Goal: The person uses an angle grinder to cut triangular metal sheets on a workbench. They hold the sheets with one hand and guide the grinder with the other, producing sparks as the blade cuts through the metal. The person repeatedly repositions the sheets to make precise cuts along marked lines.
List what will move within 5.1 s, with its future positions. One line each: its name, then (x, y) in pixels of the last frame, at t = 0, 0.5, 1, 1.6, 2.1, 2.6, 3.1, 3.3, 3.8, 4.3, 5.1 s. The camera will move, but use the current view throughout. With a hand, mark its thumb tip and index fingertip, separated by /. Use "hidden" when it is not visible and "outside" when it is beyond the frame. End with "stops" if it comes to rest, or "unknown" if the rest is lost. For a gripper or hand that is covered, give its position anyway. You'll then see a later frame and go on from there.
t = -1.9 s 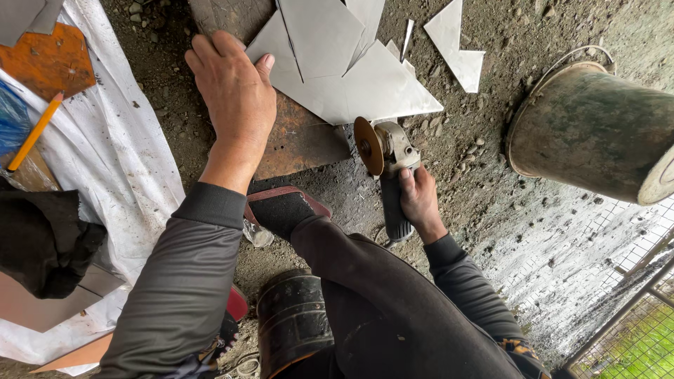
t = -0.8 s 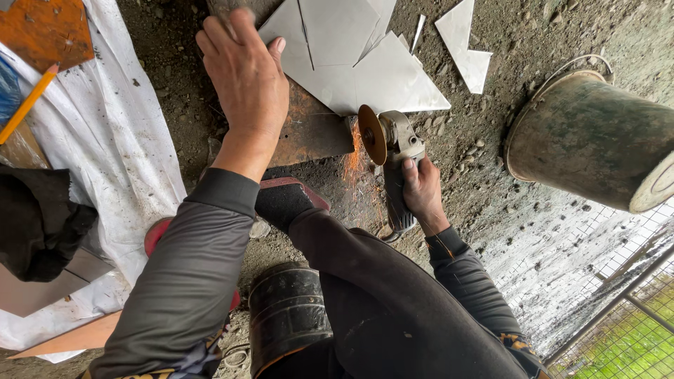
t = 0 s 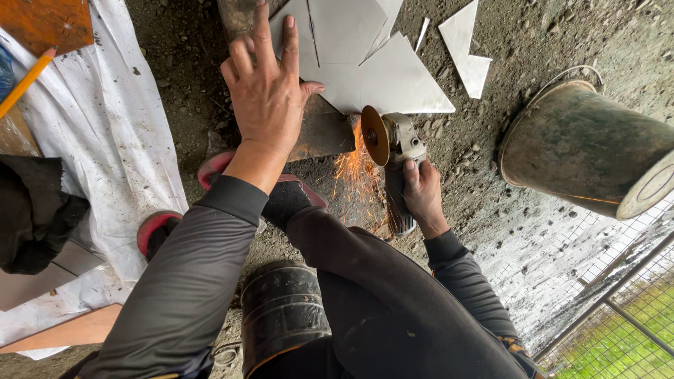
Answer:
angle grinder: (397, 160) (397, 154) (395, 150) (395, 149) (394, 146) (393, 142) (395, 136) (395, 135) (396, 130) (396, 126) (395, 119)
left hand: (320, 85)/(290, 19) (317, 85)/(281, 23) (316, 86)/(282, 27) (310, 84)/(281, 26) (301, 81)/(278, 35) (298, 81)/(280, 36) (294, 81)/(280, 34) (294, 82)/(281, 35) (296, 83)/(282, 38) (315, 90)/(284, 38) (312, 88)/(284, 42)
right hand: (409, 162)/(405, 159) (408, 154)/(405, 155) (407, 153)/(405, 159) (409, 150)/(408, 161) (407, 147)/(404, 150) (406, 144)/(406, 152) (407, 140)/(405, 149) (406, 137)/(405, 145) (408, 132)/(406, 143) (408, 128)/(404, 136) (407, 121)/(402, 132)

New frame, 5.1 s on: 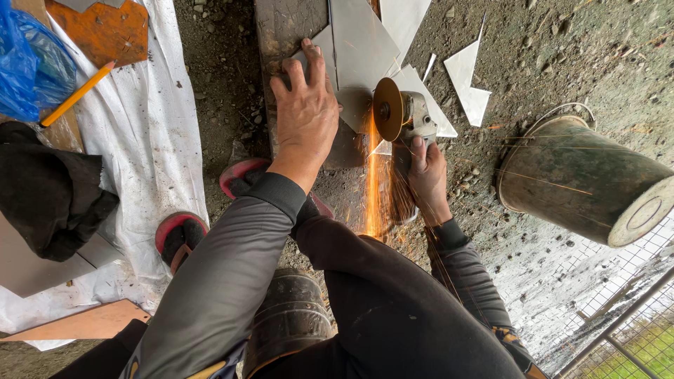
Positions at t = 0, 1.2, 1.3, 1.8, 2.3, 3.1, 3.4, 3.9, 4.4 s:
angle grinder: (405, 137) (406, 131) (406, 132) (404, 156) (404, 163) (402, 165) (402, 162) (403, 158) (402, 155)
left hand: (334, 104)/(313, 62) (337, 105)/(313, 66) (336, 104)/(312, 68) (326, 99)/(311, 66) (327, 99)/(312, 67) (320, 99)/(311, 73) (322, 96)/(312, 70) (331, 99)/(312, 66) (334, 100)/(313, 62)
right hand: (417, 139)/(410, 149) (419, 133)/(412, 146) (419, 135)/(411, 142) (419, 158)/(413, 170) (419, 166)/(413, 177) (415, 167)/(410, 172) (415, 161)/(411, 172) (414, 159)/(411, 172) (413, 155)/(413, 172)

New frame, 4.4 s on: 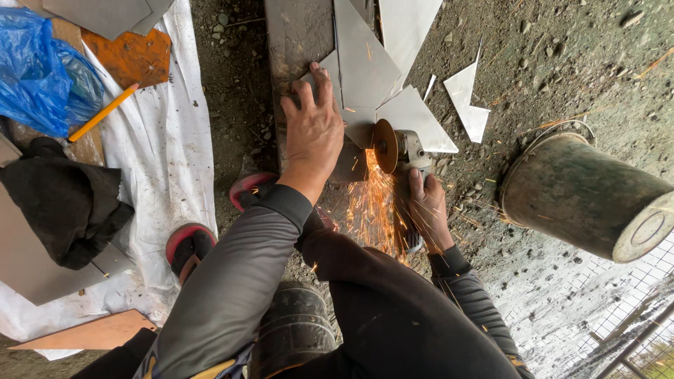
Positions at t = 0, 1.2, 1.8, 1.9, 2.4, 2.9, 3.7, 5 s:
angle grinder: (404, 171) (406, 162) (402, 163) (401, 162) (399, 162) (404, 171) (441, 225) (433, 246)
large angular metal sheet with a slit: (358, 94) (360, 94) (361, 94) (361, 93) (358, 94) (363, 92) (401, 109) (401, 109)
small pointed metal piece: hidden hidden (415, 116) (415, 116) (415, 116) (415, 116) (434, 132) outside
left hand: (339, 120)/(319, 86) (341, 124)/(323, 81) (342, 122)/(323, 80) (342, 123)/(323, 81) (340, 124)/(322, 76) (342, 123)/(321, 76) (431, 111)/(428, 100) (144, 3)/outside
right hand: (415, 171)/(415, 187) (417, 161)/(411, 170) (413, 162)/(410, 177) (412, 161)/(411, 178) (409, 162)/(410, 179) (418, 171)/(408, 180) (469, 233)/(433, 220) (432, 231)/(389, 221)

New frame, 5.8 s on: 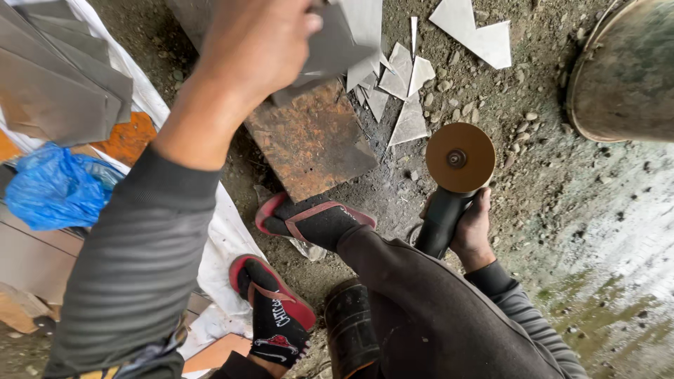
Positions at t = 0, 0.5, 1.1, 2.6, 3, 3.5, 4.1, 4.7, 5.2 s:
angle grinder: (452, 192) (449, 186) (446, 185) (425, 181) stops
large angular metal sheet with a slit: (332, 44) (283, 96) (316, 105) (321, 93) (323, 91) (328, 92) (348, 98) (350, 95) (308, 74)
left hand: (308, 22)/(307, 14) (281, 143)/(279, 141) (307, 151)/(300, 146) (319, 140)/(292, 120) (330, 149)/(289, 116) (331, 145)/(289, 106) (326, 136)/(302, 115) (327, 105)/(311, 108) (303, 97)/(281, 96)
right hand: (491, 188)/(439, 182) (489, 184)/(437, 178) (486, 181)/(436, 175) (458, 175)/(415, 175) (455, 175)/(416, 174) (452, 175)/(415, 173) (446, 176)/(412, 176) (448, 177)/(414, 173) (452, 174)/(416, 171)

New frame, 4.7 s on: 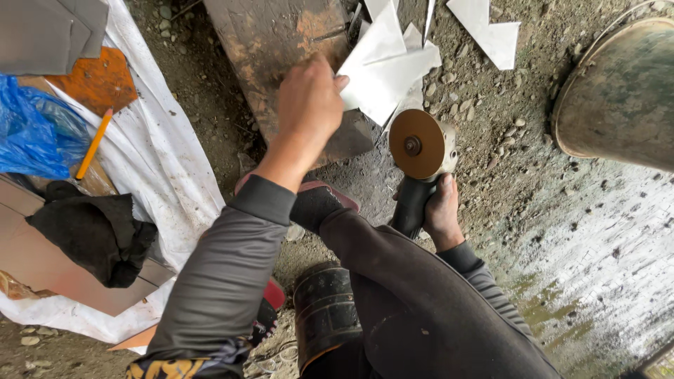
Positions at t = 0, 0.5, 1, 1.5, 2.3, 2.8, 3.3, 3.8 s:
angle grinder: (419, 176) (423, 174) (417, 147) (414, 135) (414, 124) stops
large angular metal sheet with a slit: (383, 68) (351, 32) (361, 36) (351, 42) (343, 48) (347, 45) stops
left hand: (345, 78)/(327, 78) (323, 63)/(301, 56) (321, 71)/(306, 53) (311, 76)/(303, 59) (300, 65)/(305, 53) (299, 65)/(304, 25) (307, 65)/(302, 35) (313, 63)/(307, 48)
right hand: (452, 174)/(412, 167) (455, 172)/(415, 166) (437, 154)/(428, 147) (428, 137)/(425, 123) (424, 125)/(429, 116) (422, 122)/(428, 115) (419, 121)/(426, 110) (419, 119)/(427, 110)

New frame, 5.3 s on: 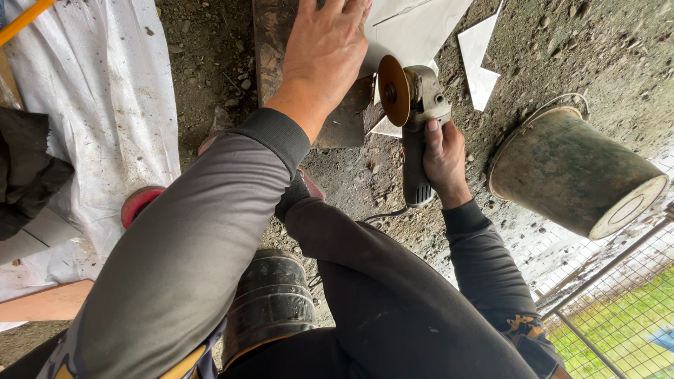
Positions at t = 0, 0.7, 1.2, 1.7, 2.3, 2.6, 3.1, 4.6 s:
angle grinder: (415, 121) (416, 118) (415, 115) (415, 115) (413, 114) (413, 114) (413, 107) (440, 120)
left hand: (350, 42)/(349, 31) (352, 41)/(351, 26) (350, 38)/(362, 2) (346, 39)/(363, 2) (342, 42)/(364, 2) (344, 40)/outside (343, 39)/(364, 4) (342, 40)/(347, 7)
right hand: (433, 123)/(424, 119) (434, 118)/(428, 125) (431, 114)/(427, 124) (430, 113)/(426, 119) (429, 112)/(424, 121) (429, 111)/(423, 118) (430, 106)/(424, 117) (471, 123)/(439, 120)

